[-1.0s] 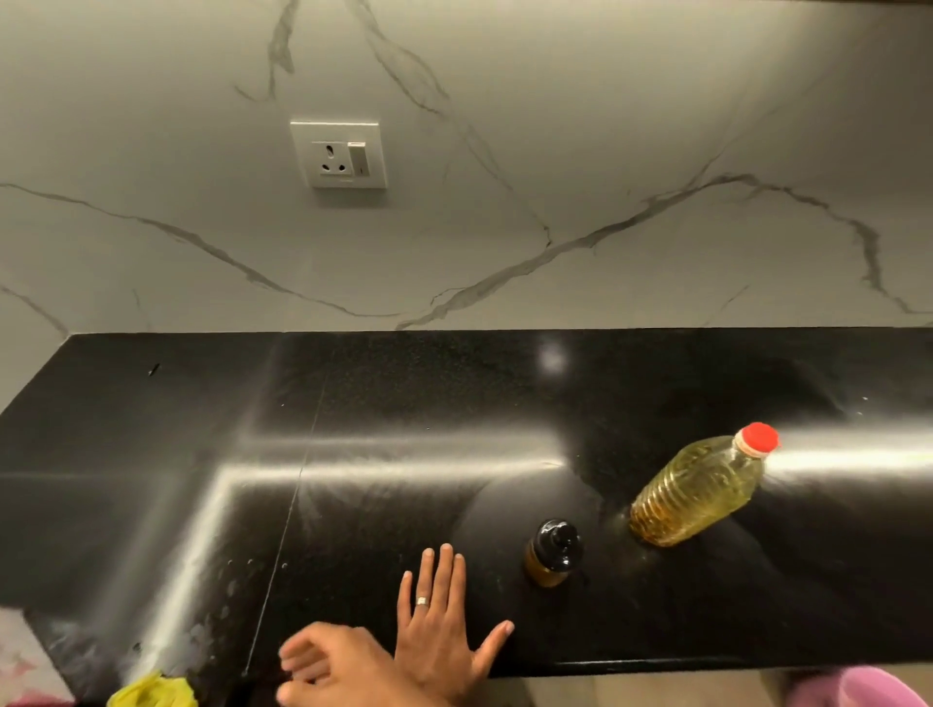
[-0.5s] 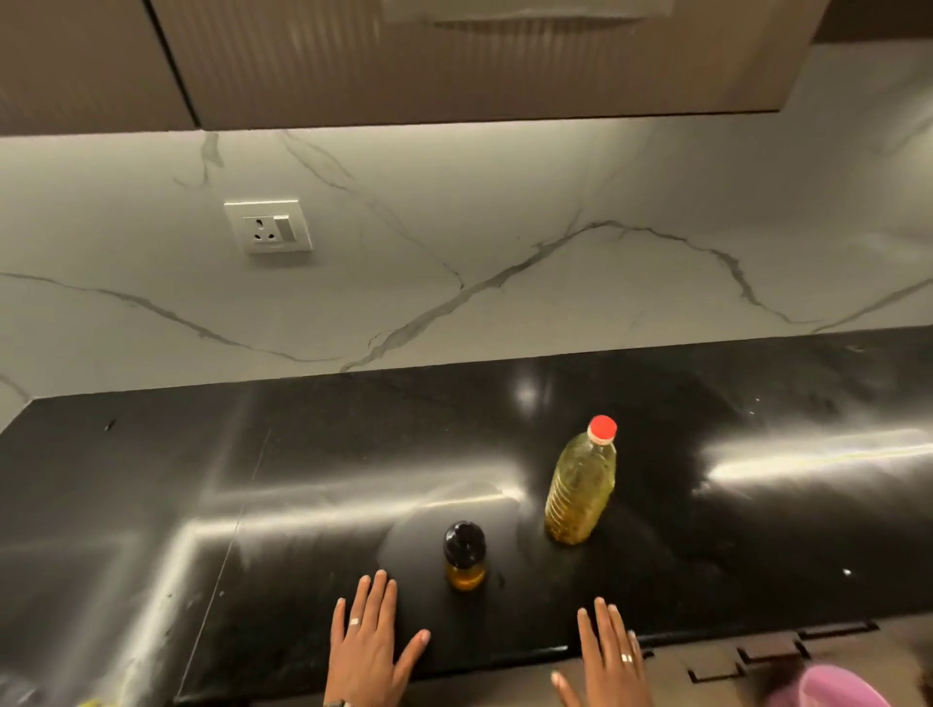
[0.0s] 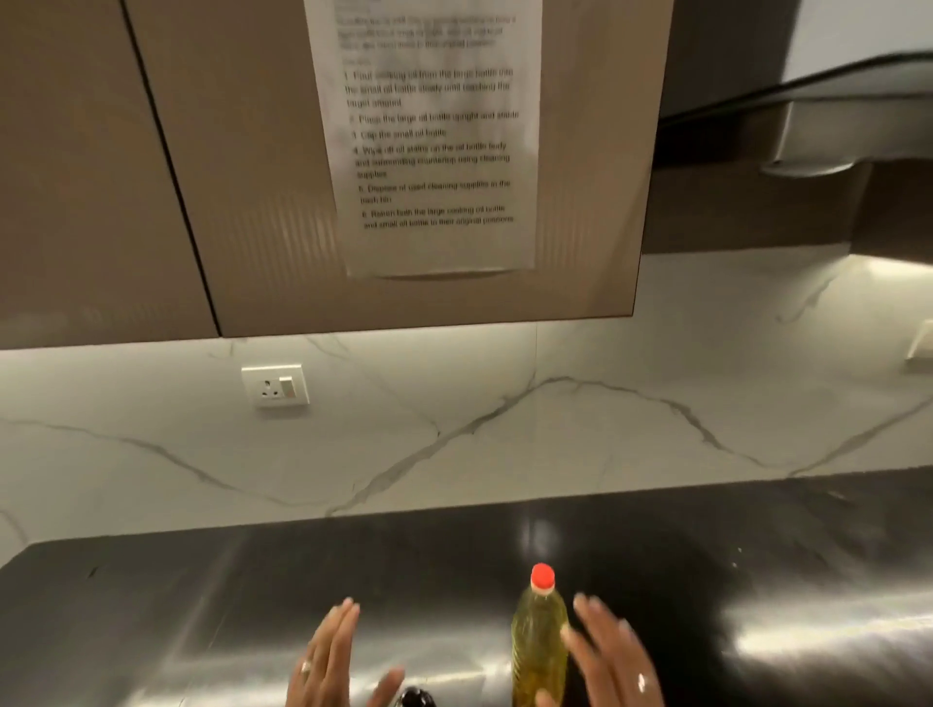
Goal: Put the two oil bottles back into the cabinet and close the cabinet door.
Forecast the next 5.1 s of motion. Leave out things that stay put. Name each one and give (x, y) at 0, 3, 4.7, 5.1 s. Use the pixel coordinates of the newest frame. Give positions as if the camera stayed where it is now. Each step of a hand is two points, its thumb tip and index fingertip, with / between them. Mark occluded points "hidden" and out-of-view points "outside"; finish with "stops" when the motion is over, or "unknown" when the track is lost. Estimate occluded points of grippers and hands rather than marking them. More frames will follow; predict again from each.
brown cabinet door with paper notice: (415, 168) outside (51, 165) (51, 165)
left hand: (401, 630)/(366, 580) (167, 464)/(111, 427) unknown
right hand: (534, 613)/(541, 553) outside unknown

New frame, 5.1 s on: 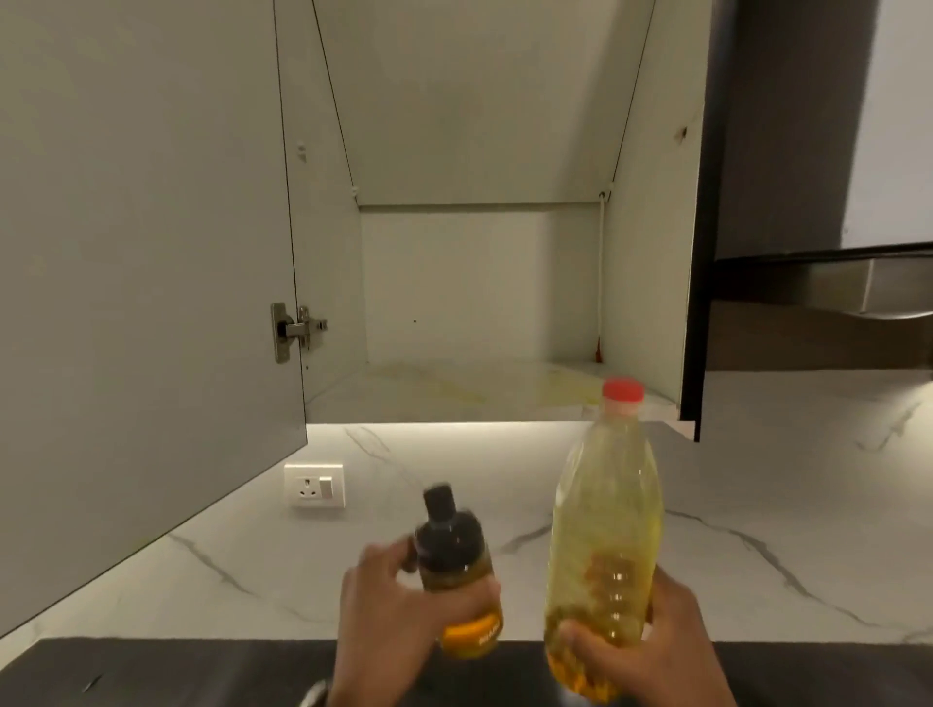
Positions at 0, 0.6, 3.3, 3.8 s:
large oil bottle with red cap: hidden (578, 299) (866, 340) hidden
brown cabinet door with paper notice: (146, 277) (146, 277) (440, 276) (528, 176)

